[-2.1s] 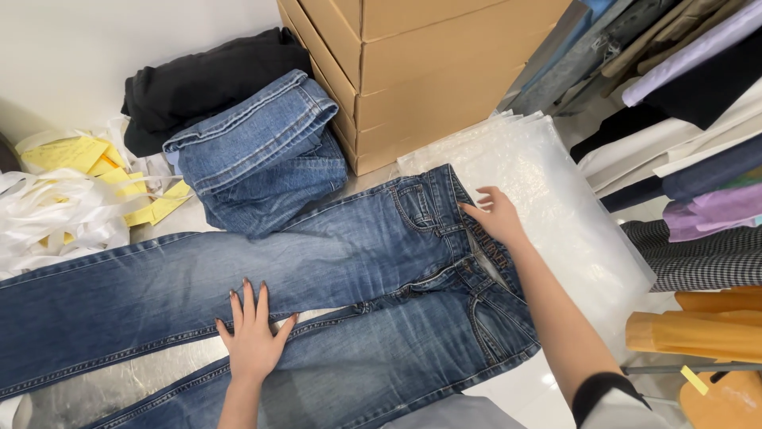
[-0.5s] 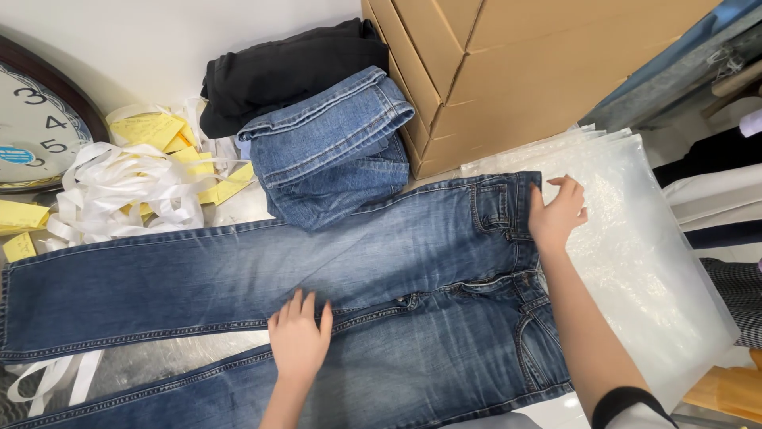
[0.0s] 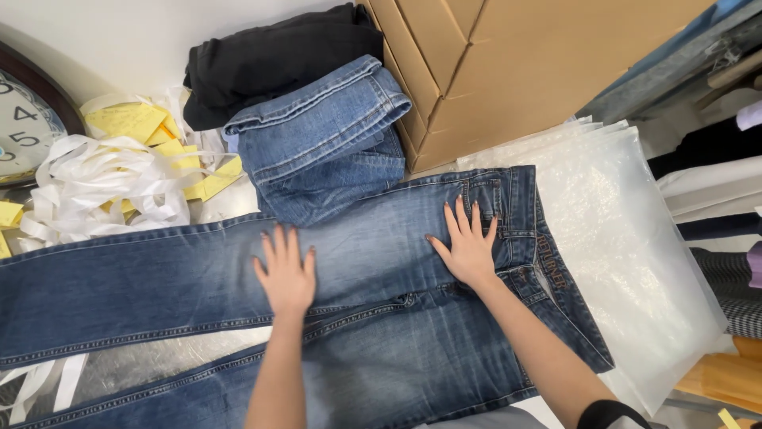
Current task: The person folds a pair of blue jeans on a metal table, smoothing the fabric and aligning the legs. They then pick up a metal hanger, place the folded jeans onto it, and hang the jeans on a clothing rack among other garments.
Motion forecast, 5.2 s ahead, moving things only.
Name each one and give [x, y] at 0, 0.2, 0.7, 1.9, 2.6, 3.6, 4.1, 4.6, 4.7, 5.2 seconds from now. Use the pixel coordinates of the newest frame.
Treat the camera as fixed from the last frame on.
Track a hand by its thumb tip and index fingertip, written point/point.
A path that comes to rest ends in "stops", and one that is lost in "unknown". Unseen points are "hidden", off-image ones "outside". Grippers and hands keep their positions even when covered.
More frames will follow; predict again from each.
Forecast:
blue jeans with brown waist patch: [387, 292] [385, 289] [403, 298] [443, 283] [429, 298] [404, 305] [422, 305] [438, 303] [436, 298] [422, 300]
stack of clear plastic bags: [613, 244] [613, 244] [613, 244] [613, 244] [608, 249] [605, 245] [579, 249] [577, 242] stops
left hand: [310, 247]/[292, 227] [273, 242]/[249, 224] [352, 288]/[331, 259] [569, 255]/[518, 243] [526, 254]/[506, 250] [505, 256]/[489, 250] [521, 258]/[500, 248] [576, 268]/[554, 268] [631, 295]/[601, 280] [531, 286]/[526, 287]
right hand: [431, 237]/[446, 205] [433, 236]/[447, 205] [522, 266]/[536, 244] [542, 300]/[557, 305] [569, 265]/[565, 257] [529, 246]/[524, 229] [490, 245]/[480, 237] [587, 247]/[548, 243] [594, 247]/[567, 244] [569, 304]/[567, 273]

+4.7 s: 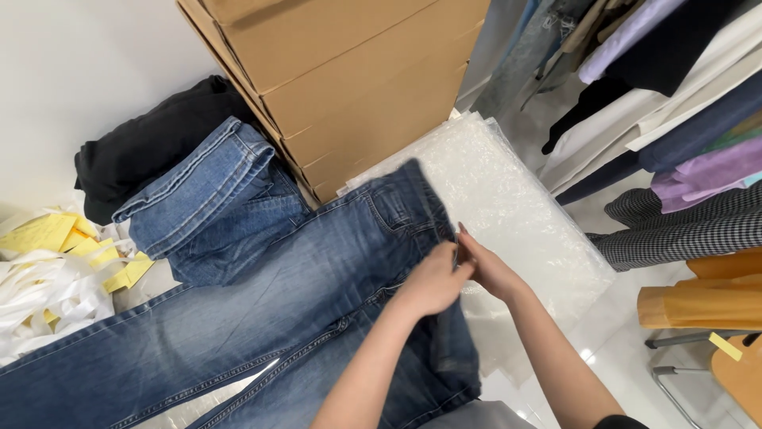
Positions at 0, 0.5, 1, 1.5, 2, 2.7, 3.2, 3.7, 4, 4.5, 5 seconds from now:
blue jeans with brown waist patch: [327, 316] [331, 321] [370, 312] [374, 318] [331, 374] outside outside outside outside outside outside
left hand: [473, 262]/[462, 255] [412, 278]/[415, 280] [401, 185]/[418, 148] [380, 202]/[384, 186] [328, 283]/[324, 267] outside unknown
right hand: [458, 227]/[451, 228] [462, 283]/[457, 255] [457, 312]/[443, 289] [465, 326]/[463, 275] [498, 371]/[499, 351] outside outside outside outside outside outside

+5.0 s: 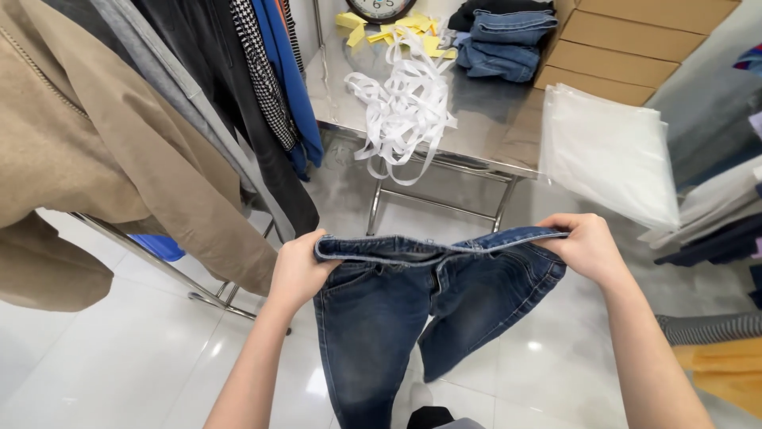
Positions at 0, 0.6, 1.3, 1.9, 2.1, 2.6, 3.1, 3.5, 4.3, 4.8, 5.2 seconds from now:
blue jeans with brown waist patch: [429, 286] [449, 225] [390, 169] [376, 130] [373, 106] [373, 88] [338, 70] [314, 84] [295, 90] [280, 89] [294, 94]
left hand: [337, 260]/[326, 260] [343, 226]/[319, 217] [292, 173]/[285, 157] [285, 125]/[278, 125] [282, 97]/[280, 103] [272, 56]/[271, 62] [257, 49]/[256, 58] [255, 57]/[255, 65] [240, 69]/[239, 81] [234, 72]/[235, 79] [237, 70]/[237, 75]
right hand: [537, 243]/[532, 231] [535, 192]/[527, 191] [450, 137]/[447, 135] [426, 92]/[419, 89] [421, 70]/[412, 70] [406, 59]/[399, 59] [354, 19]/[336, 20] outside outside outside outside

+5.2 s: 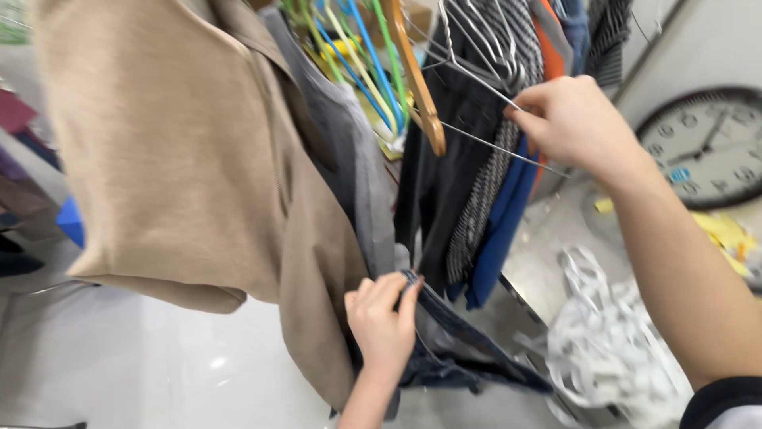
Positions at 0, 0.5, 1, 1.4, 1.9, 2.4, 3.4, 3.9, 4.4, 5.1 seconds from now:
blue jeans with brown waist patch: [458, 352] [450, 355] [471, 384] [482, 406] [497, 415] [503, 413] [516, 379] [467, 369] [446, 373] [466, 377]
silver wire hanger: [464, 95] [560, 282] [556, 339] [566, 357] [541, 364] [552, 368] [563, 338] [543, 315] [525, 315] [476, 310]
left hand: [417, 281]/[413, 282] [420, 289]/[423, 287] [437, 306]/[438, 297] [449, 316]/[454, 310] [466, 325]/[470, 318] [478, 331]/[468, 327] [477, 324]/[451, 329] [442, 316]/[423, 322] [426, 325]/[409, 332] [401, 343]/[380, 355]
right hand: [511, 112]/[528, 134] [667, 333]/[642, 317] [690, 398]/[658, 383] [691, 410]/[657, 396] [608, 403]/[597, 408] [585, 392]/[582, 399] [637, 335]/[626, 350] [577, 368]/[562, 364] [538, 369]/[541, 361] [581, 353]/[584, 325]

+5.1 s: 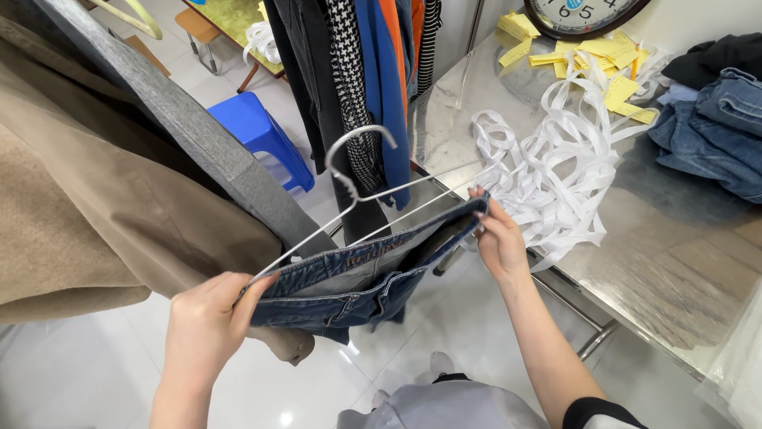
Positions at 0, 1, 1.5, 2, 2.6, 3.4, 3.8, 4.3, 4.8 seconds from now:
blue jeans with brown waist patch: [363, 282] [371, 294] [364, 299] [367, 295] [408, 288] [431, 286] [404, 251] [388, 177] [391, 144]
silver wire hanger: [363, 214] [379, 238] [365, 239] [356, 231] [419, 266] [445, 234] [405, 166] [380, 94] [370, 50]
left hand: [268, 279]/[250, 298] [293, 305]/[268, 332] [289, 309]/[266, 340] [312, 318]/[304, 346] [398, 337]/[379, 344] [188, 192]/[197, 212] [81, 66]/[79, 64] outside outside
right hand: [479, 218]/[479, 191] [469, 194]/[467, 201] [454, 205]/[465, 190] [362, 259]/[344, 236] [415, 229]/[436, 253] [459, 239]/[501, 252] [416, 158]/[457, 171] [382, 89]/[425, 94] [369, 46]/[410, 55]

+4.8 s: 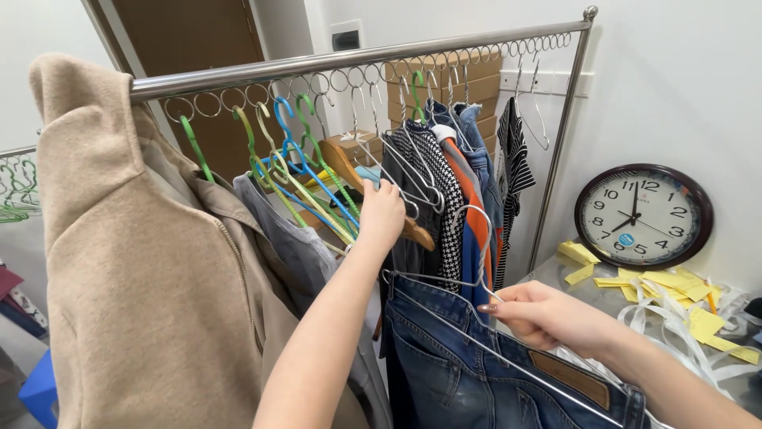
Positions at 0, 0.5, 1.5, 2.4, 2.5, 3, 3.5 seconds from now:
blue jeans with brown waist patch: [494, 375] [474, 361] [431, 350] [395, 297] [387, 299] [367, 288] [368, 306]
silver wire hanger: [486, 310] [465, 292] [410, 265] [382, 189] [373, 179] [356, 158] [365, 191]
wooden hanger: [357, 181] [358, 195] [333, 201] stops
left hand: [397, 205]/[395, 199] [376, 212]/[375, 211] [349, 228]/[367, 206] [345, 230]/[350, 223] [344, 229]/[350, 222] [344, 225]/[349, 226] [343, 233]/[347, 225]
right hand: [485, 307]/[515, 317] [460, 282]/[482, 294] [398, 251]/[408, 262] [358, 162]/[366, 164] [348, 153]/[359, 155] [336, 138]/[341, 143] [336, 164]/[344, 158]

